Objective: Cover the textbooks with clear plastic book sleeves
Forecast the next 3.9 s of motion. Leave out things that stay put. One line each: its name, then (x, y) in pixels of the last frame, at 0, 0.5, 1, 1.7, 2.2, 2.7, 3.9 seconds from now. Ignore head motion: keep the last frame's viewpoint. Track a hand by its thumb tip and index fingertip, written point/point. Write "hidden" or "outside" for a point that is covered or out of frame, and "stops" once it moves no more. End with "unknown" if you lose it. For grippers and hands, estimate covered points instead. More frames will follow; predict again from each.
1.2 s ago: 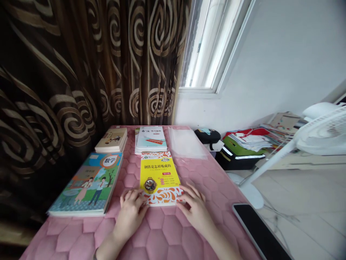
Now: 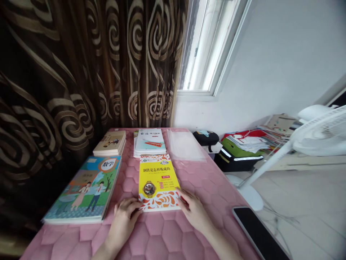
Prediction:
yellow book with orange-patterned borders: (158, 181) (153, 186) (151, 191) (158, 172) stops
left hand: (140, 209)/(143, 206) (122, 213)/(124, 205) (141, 227)/(138, 216) (133, 177)/(134, 174) (133, 176)/(136, 175) (153, 189)/(157, 187) (133, 189)/(135, 187)
right hand: (179, 197)/(175, 188) (170, 178)/(168, 176) (167, 166)/(170, 170) (179, 174)/(180, 181) (179, 175)/(181, 181) (160, 188)/(161, 187) (183, 186)/(180, 188)

